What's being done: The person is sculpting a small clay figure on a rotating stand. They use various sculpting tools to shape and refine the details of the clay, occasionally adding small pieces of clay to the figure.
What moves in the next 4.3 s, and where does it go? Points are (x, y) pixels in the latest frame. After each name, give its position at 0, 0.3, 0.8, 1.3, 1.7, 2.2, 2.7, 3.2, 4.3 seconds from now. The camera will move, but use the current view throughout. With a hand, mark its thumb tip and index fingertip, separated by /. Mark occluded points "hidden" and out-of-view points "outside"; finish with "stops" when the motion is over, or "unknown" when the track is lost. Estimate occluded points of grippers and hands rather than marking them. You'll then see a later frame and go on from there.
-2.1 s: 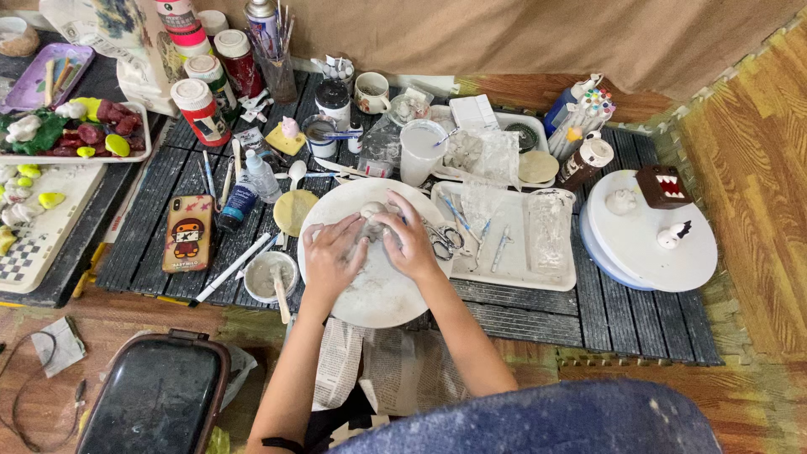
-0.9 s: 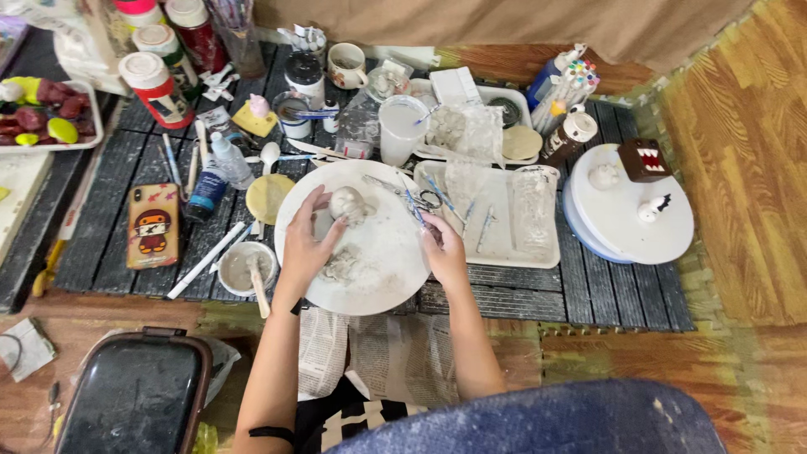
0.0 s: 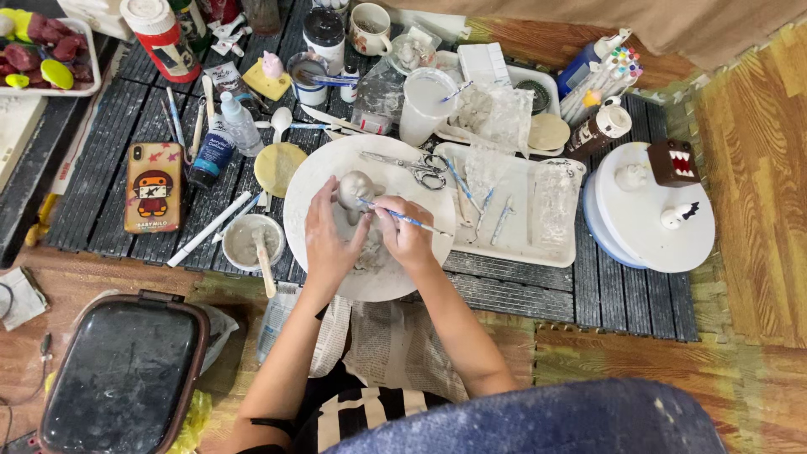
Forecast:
blue-handled sculpting brush: (403, 218) (400, 217) (424, 204) (416, 207) (417, 214) (418, 207) (398, 219) (402, 215) (433, 210)
right hand: (376, 206)/(380, 200) (376, 205)/(378, 202) (399, 194)/(397, 189) (390, 194)/(391, 190) (390, 200)/(389, 197) (395, 196)/(393, 191) (376, 205)/(377, 203) (379, 202)/(379, 200) (416, 201)/(410, 193)

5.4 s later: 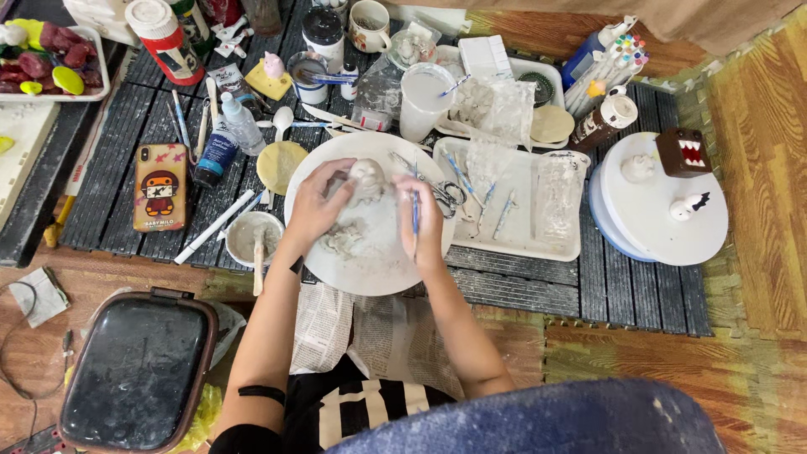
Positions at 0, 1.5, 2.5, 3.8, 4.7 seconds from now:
blue-handled sculpting brush: (415, 208) (410, 184) (410, 183) (409, 176) (399, 189)
right hand: (404, 195)/(402, 189) (394, 175)/(392, 168) (389, 175)/(390, 168) (380, 171)/(387, 162) (391, 174)/(385, 174)

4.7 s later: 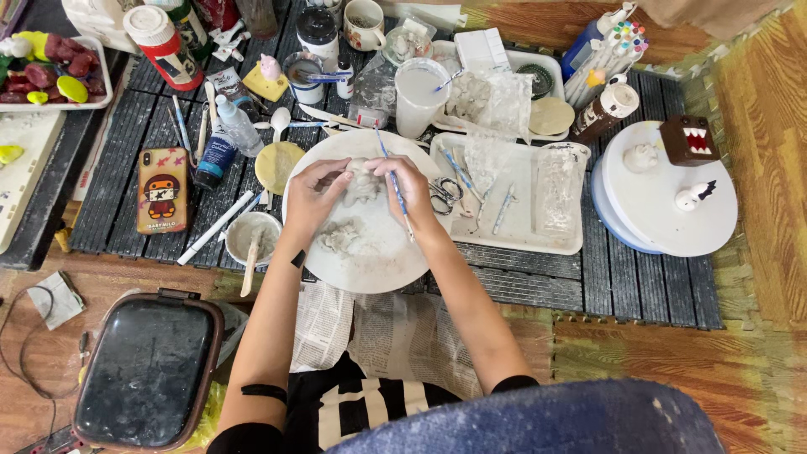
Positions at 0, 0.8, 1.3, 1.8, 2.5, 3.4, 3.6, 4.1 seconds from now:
blue-handled sculpting brush: (395, 185) (407, 172) (406, 171) (418, 227) (418, 235) (420, 235) (419, 235) (423, 230)
left hand: (350, 176)/(348, 163) (354, 180)/(347, 164) (342, 180)/(345, 164) (379, 233)/(379, 226) (348, 249)/(345, 237) (362, 233)/(361, 232) (348, 248)/(347, 240) (355, 254)/(352, 234)
right hand: (386, 171)/(380, 171) (400, 160)/(396, 152) (394, 154)/(393, 149) (424, 211)/(401, 242) (432, 218)/(412, 243) (433, 217)/(415, 244) (434, 218)/(414, 244) (409, 228)/(401, 224)

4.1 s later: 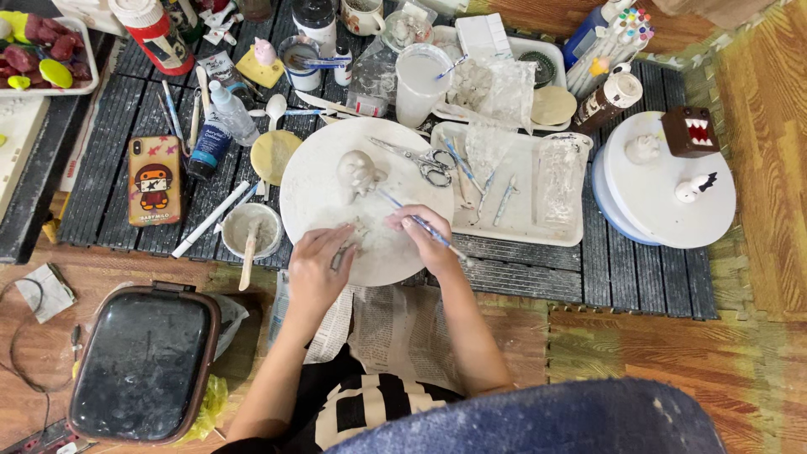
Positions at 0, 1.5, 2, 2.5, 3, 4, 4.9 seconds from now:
blue-handled sculpting brush: (421, 223) (466, 94) (409, 224) (418, 214) (399, 229) (396, 231) (384, 213)
small gray clay figure: (358, 173) (351, 183) stops
left hand: (352, 248)/(349, 228) (359, 205)/(336, 162) (367, 216)/(328, 170) stops
right hand: (407, 222)/(398, 217) (475, 92)/(471, 88) (406, 220)/(409, 216) (420, 214)/(422, 209) (385, 218)/(395, 215) (377, 221)/(390, 218) (371, 207)/(380, 201)

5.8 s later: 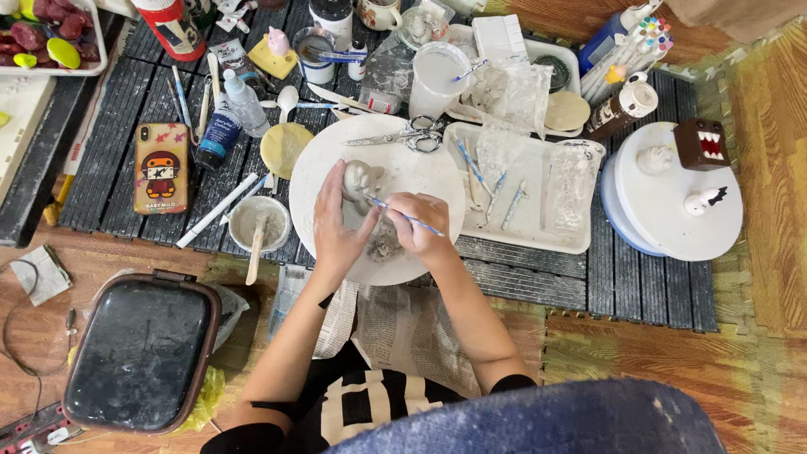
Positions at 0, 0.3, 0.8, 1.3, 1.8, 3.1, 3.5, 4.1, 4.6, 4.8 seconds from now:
blue-handled sculpting brush: (403, 214) (426, 206) (402, 218) (402, 232) (391, 244) (399, 240) (394, 237) (446, 205) (442, 207) (450, 205)
small gray clay figure: (362, 180) (361, 180) (362, 180) (362, 180) (363, 181) (360, 187) (360, 187) (367, 172) (388, 168) (391, 167)
left hand: (378, 209)/(339, 162) (378, 209)/(339, 162) (379, 210)/(339, 162) (377, 211)/(339, 162) (378, 212)/(339, 162) (385, 225)/(334, 175) (388, 227)/(335, 176) (368, 204)/(343, 143) (399, 186)/(377, 149) (401, 181)/(380, 149)
right hand: (390, 205)/(393, 202) (416, 193)/(414, 190) (385, 214)/(394, 209) (386, 225)/(394, 223) (376, 237)/(384, 237) (385, 231)/(392, 224) (381, 228)/(387, 224) (440, 208)/(445, 200) (434, 202)/(438, 196) (441, 199)/(441, 191)

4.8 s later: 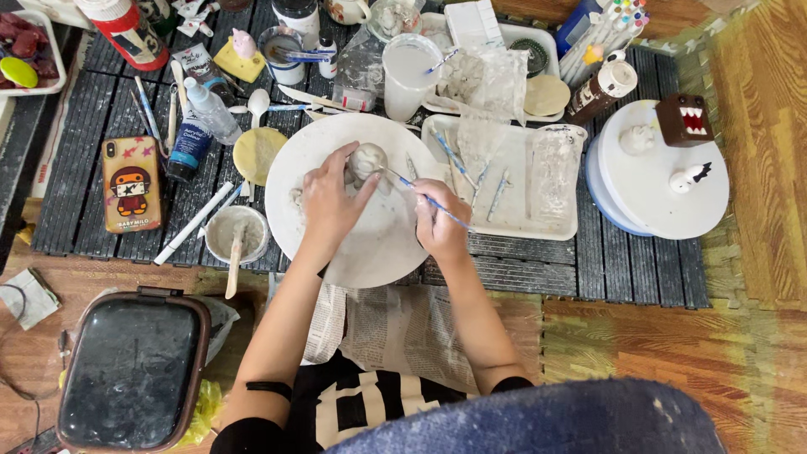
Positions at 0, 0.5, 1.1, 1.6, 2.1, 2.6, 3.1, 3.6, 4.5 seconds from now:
blue-handled sculpting brush: (429, 201) (384, 202) (414, 201) (397, 214) stops
small gray clay figure: (367, 164) (366, 166) (363, 167) (363, 167) (366, 165) (367, 167) (369, 168) (360, 171) (352, 176)
left hand: (378, 178)/(354, 146) (378, 199)/(345, 147) (384, 198)/(336, 149) (382, 199)/(342, 149) (391, 210)/(345, 152) (389, 208)/(351, 153) (388, 206)/(350, 152) (378, 208)/(322, 146) (343, 167)/(336, 157)
right hand: (421, 194)/(419, 186) (387, 200)/(381, 192) (411, 195)/(407, 187) (395, 170)/(392, 144) (369, 161)/(356, 141) (371, 159)/(356, 137) (367, 159)/(357, 135) (376, 155)/(365, 131) (407, 149)/(399, 137)

